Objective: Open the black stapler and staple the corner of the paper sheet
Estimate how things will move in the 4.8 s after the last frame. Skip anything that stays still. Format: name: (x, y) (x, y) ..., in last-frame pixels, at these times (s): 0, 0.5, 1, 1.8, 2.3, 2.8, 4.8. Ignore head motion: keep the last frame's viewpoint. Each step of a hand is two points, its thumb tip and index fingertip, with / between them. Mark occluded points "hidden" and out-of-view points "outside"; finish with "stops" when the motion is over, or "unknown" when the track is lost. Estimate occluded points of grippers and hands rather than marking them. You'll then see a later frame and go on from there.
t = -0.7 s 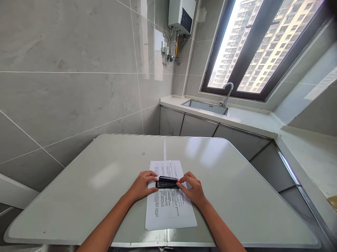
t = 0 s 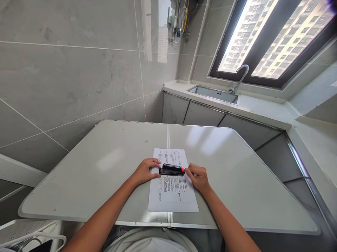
black stapler with orange button: (172, 170) (171, 171) (170, 171) (163, 161) (172, 169) (182, 176) hidden
small strip of staples: hidden hidden hidden hidden (146, 161) hidden (193, 142)
left hand: (161, 177)/(161, 170) (161, 178)/(161, 170) (161, 177)/(161, 170) (146, 155)/(153, 155) (142, 153)/(151, 153) (144, 153)/(162, 155) (150, 151)/(150, 147)
right hand: (186, 169)/(189, 178) (186, 169)/(194, 179) (178, 170)/(178, 164) (163, 170)/(153, 167) (171, 172)/(172, 164) (154, 164)/(146, 163) unknown

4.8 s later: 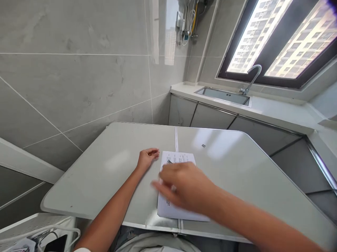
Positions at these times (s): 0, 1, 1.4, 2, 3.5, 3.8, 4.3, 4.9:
black stapler with orange button: hidden (177, 172) (179, 171) (180, 172) (185, 170) stops
left hand: (159, 154)/(159, 150) (169, 173)/(170, 166) (168, 173)/(169, 167) (170, 171)/(171, 169) (171, 171)/(173, 173) (170, 170)/(174, 172) (171, 171)/(174, 172) (171, 174)/(173, 174)

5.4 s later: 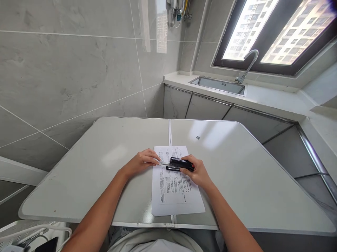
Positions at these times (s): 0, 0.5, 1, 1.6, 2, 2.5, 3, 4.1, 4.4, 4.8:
black stapler with orange button: (180, 165) (176, 170) (203, 155) (203, 157) (202, 171) (199, 170) (192, 171) (186, 155) (184, 154) (181, 155)
printed paper sheet: (175, 181) (175, 181) (175, 180) (175, 184) (164, 170) (161, 168) (162, 168) (173, 194) stops
left hand: (157, 164)/(160, 166) (167, 169)/(166, 165) (176, 173)/(177, 157) (183, 193)/(187, 170) (172, 172)/(174, 157) (176, 177)/(181, 172) (176, 184)/(180, 175) (183, 179)/(185, 164) stops
right hand: (180, 168)/(180, 163) (176, 173)/(176, 166) (203, 157)/(204, 152) (202, 159)/(202, 153) (202, 172)/(199, 166) (199, 173)/(196, 167) (191, 175)/(189, 169) (193, 157)/(187, 149) (192, 157)/(185, 150) (191, 156)/(184, 151)

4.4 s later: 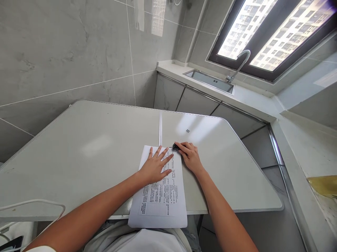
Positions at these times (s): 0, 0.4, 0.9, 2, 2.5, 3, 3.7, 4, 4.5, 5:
black stapler with orange button: (176, 147) (173, 148) (171, 148) (190, 144) (154, 160) (179, 156) (184, 159) (184, 159) (184, 159) (174, 162)
printed paper sheet: (160, 185) (160, 185) (160, 185) (160, 185) (159, 185) (183, 176) (188, 177) (182, 180) (179, 182) (176, 182)
right hand: (181, 149)/(175, 143) (181, 149)/(174, 144) (180, 149)/(174, 143) (195, 147)/(193, 135) (161, 166)/(157, 151) (180, 160)/(178, 151) (182, 139)/(183, 131) (177, 138)/(178, 131) (176, 137)/(171, 136) (173, 136)/(171, 137)

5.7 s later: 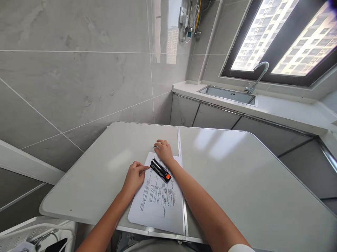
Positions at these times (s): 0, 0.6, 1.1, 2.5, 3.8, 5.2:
black stapler with orange button: (161, 171) (171, 174) (171, 174) (152, 171) stops
printed paper sheet: (160, 193) (172, 195) (186, 195) (152, 191) stops
left hand: (142, 171)/(149, 168) (168, 187)/(162, 170) (172, 194)/(173, 176) (143, 170)/(147, 162) (137, 154)/(133, 161) (139, 154)/(138, 159)
right hand: (158, 148)/(155, 147) (182, 172)/(176, 162) (194, 172)/(185, 162) (154, 178)/(157, 172) (192, 155)/(198, 162) (168, 162)/(169, 159)

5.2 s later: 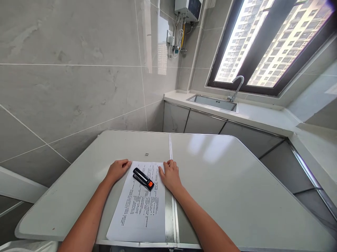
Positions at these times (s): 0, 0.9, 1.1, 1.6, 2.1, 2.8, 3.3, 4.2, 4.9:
black stapler with orange button: (143, 179) (143, 179) (156, 178) (170, 178) (169, 176) (173, 172) (173, 172) (172, 169) (167, 168)
printed paper sheet: (142, 200) (144, 200) (156, 199) (175, 199) stops
left hand: (131, 163)/(129, 168) (133, 167)/(136, 162) (133, 166)/(137, 160) (158, 177)/(161, 168) (164, 181)/(165, 170) (163, 176)/(166, 170) (164, 177)/(164, 171) (147, 157)/(156, 159) (150, 160)/(159, 161)
right hand: (159, 169)/(161, 166) (166, 182)/(159, 179) (175, 180)/(169, 178) (190, 175)/(186, 178) (173, 180)/(171, 173) (184, 169)/(182, 170) (187, 169)/(194, 178) (174, 172)/(172, 166) (172, 175)/(164, 174)

